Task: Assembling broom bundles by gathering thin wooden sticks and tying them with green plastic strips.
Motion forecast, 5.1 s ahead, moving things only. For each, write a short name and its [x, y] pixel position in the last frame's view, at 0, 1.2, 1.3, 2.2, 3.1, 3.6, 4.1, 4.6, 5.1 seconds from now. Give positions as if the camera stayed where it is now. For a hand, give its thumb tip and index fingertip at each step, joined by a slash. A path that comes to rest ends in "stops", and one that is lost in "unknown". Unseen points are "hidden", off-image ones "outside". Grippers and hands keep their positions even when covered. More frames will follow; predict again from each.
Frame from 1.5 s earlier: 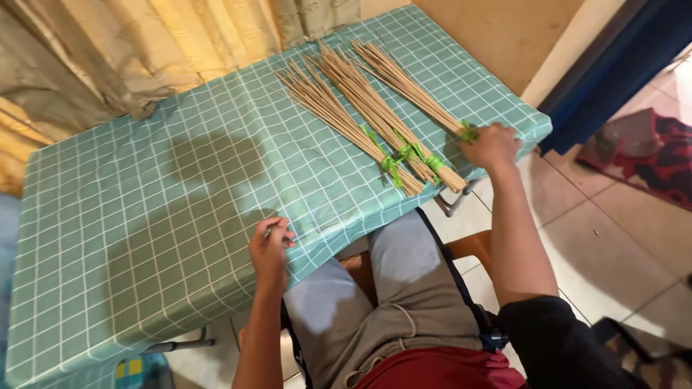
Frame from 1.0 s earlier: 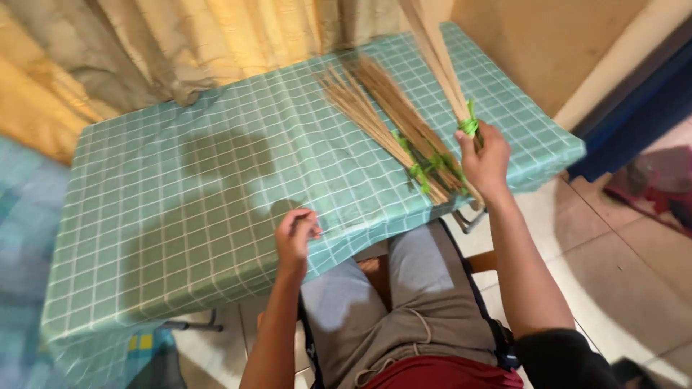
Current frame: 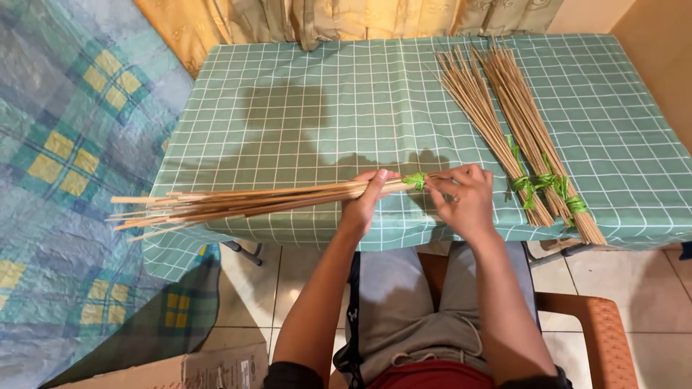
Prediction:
bundle of thin wooden sticks: [287, 198] [293, 204] [294, 198] [292, 201] [311, 196] [308, 193] [307, 194] [310, 190] [311, 188]
green plastic strip: [415, 180] [431, 185] [428, 188] [432, 191] [430, 181] [483, 180] outside [680, 85] [673, 112]
left hand: [384, 171]/[392, 173] [392, 177]/[396, 180] [386, 177]/[391, 178] [385, 175]/[394, 180] [363, 165]/[375, 172] [365, 167]/[378, 176] [354, 172]/[363, 177] [356, 175]/[363, 181] [372, 163]/[375, 174]
right hand: [427, 189]/[427, 185] [434, 192]/[434, 188] [436, 193]/[433, 191] [433, 199]/[431, 198] [438, 181]/[481, 161] [454, 176]/[486, 157] [670, 82]/[673, 75] [558, 132]/[617, 115] [556, 121]/[557, 139]

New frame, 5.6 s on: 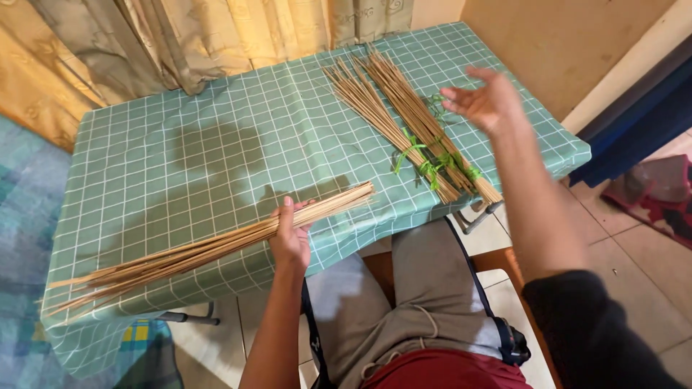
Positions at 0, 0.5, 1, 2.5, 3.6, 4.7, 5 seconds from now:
bundle of thin wooden sticks: [216, 245] [212, 230] [236, 173] [350, 134] stops
bundle of thin wooden sticks: [391, 132] [391, 132] [391, 132] [370, 104] [216, 256] [240, 255] [240, 253]
green plastic strip: [427, 170] [427, 170] [427, 170] [415, 157] [312, 190] [338, 195] [343, 199]
left hand: [287, 200]/[295, 209] [305, 201]/[306, 208] [296, 199]/[322, 192] [338, 213]/[339, 211] [281, 196]/[286, 198] [316, 200]/[325, 194] [319, 204]/[331, 195]
right hand: [472, 69]/[462, 82] [322, 237]/[306, 204] [341, 225]/[325, 206] [407, 166]/[414, 148] [375, 197]/[378, 193] [347, 199]/[347, 197] [358, 200]/[360, 199]

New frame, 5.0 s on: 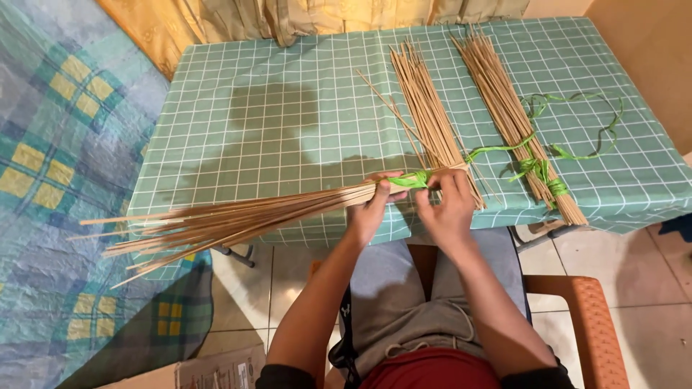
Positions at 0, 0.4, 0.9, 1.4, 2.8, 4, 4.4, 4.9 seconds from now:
bundle of thin wooden sticks: [297, 206] [305, 210] [323, 202] [290, 200] [429, 91] [431, 122] stops
green plastic strip: [413, 179] [435, 178] [428, 182] [560, 130] [552, 98] stops
left hand: [387, 178]/[399, 173] [392, 178]/[406, 176] [382, 178]/[400, 178] [345, 170]/[358, 174] [422, 138]/[424, 148] [425, 158]/[416, 156] [414, 171]/[410, 169] [393, 172]/[389, 170]
right hand: [426, 185]/[428, 184] [459, 176]/[453, 171] [413, 190]/[421, 166] [579, 110]/[557, 125] [449, 157]/[457, 126] [508, 154]/[513, 158] [521, 180]/[545, 168] [539, 172]/[546, 178]

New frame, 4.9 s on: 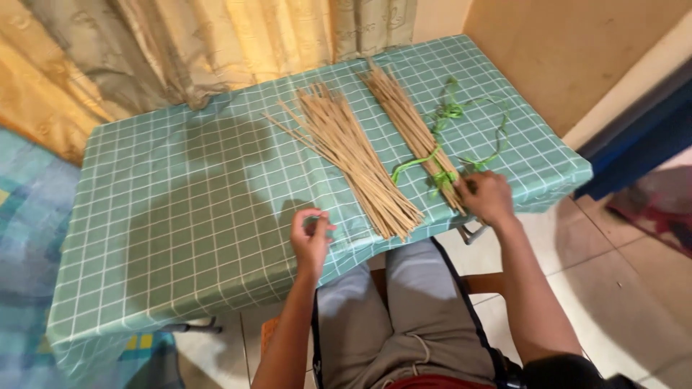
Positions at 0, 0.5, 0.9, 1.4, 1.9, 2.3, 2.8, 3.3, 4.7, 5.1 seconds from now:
bundle of thin wooden sticks: [422, 137] [424, 128] [381, 131] [288, 199] [262, 217] [254, 242] [251, 235] [237, 227] [261, 243] [259, 241]
green plastic strip: hidden [452, 168] [419, 173] [387, 210] [350, 215] [338, 213] [345, 218] [334, 228] [451, 91] [450, 142]
left hand: [323, 216]/[319, 214] [319, 211]/[315, 210] [342, 204]/[337, 201] [343, 188]/[344, 191] [324, 213]/[323, 206] [317, 214]/[312, 214] [320, 214]/[316, 216] [306, 212]/[309, 207] [312, 212]/[317, 208] [316, 210]/[321, 207]
right hand: [453, 182]/[462, 184] [458, 175]/[464, 171] [425, 183]/[427, 175] [376, 217]/[380, 202] [363, 222]/[362, 210] [354, 215]/[355, 214] [364, 221]/[368, 221] [347, 231]/[359, 236] [478, 68]/[479, 78] [406, 137]/[443, 123]

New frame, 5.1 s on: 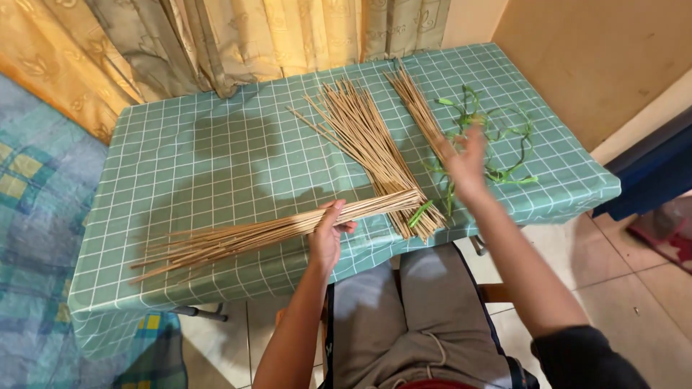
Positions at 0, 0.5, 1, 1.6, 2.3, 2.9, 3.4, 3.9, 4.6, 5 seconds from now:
bundle of thin wooden sticks: [281, 228] [277, 212] [284, 180] [339, 135] [389, 149] [389, 149] [389, 149] [389, 149] hidden hidden
green plastic strip: [487, 135] [487, 135] [487, 135] [487, 135] [487, 135] [459, 167] [499, 133] [530, 148] stops
left hand: [338, 203]/[343, 201] [344, 204]/[355, 212] [347, 201]/[359, 206] [342, 198]/[349, 192] [348, 203]/[352, 197] [354, 207]/[358, 203] [356, 211]/[360, 208] stops
right hand: [434, 137]/[471, 127] [370, 237]/[349, 218] [366, 235]/[350, 213] [388, 204]/[379, 171] [434, 174]/[426, 156] [454, 170]/[453, 168] [488, 147]/[503, 123] [456, 188]/[449, 187] [453, 184]/[432, 169] [456, 182]/[456, 171]

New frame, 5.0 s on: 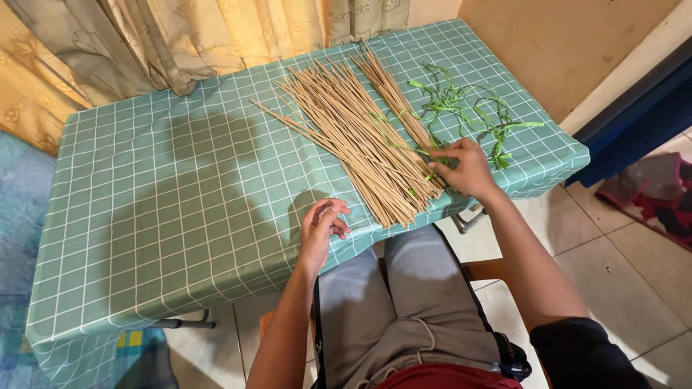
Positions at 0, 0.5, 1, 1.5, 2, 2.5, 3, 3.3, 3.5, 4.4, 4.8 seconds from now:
bundle of thin wooden sticks: [405, 115] [405, 115] [405, 115] [411, 119] [430, 102] [418, 119] [402, 130] [332, 166] [299, 187] [299, 156] [306, 157]
green plastic strip: [434, 167] [434, 167] [434, 167] [439, 164] [456, 122] [446, 138] [435, 161] [387, 202] [359, 219] [334, 234] [330, 230]
left hand: [336, 205]/[343, 203] [338, 206]/[342, 203] [338, 205]/[342, 202] [340, 206]/[342, 203] [339, 206]/[343, 203] [338, 202]/[341, 200] [355, 202]/[356, 197] [363, 175]/[368, 171] [360, 186]/[353, 182] [343, 204]/[330, 175] [338, 207]/[324, 181]
right hand: [433, 166]/[433, 154] [424, 138]/[423, 135] [384, 141]/[373, 125] [431, 182]/[448, 177] [459, 134]/[469, 119] [446, 152]/[468, 133] [433, 175]/[449, 169] [390, 220]/[397, 214] [363, 254]/[365, 237] [426, 99]/[431, 107] [555, 86]/[550, 93]

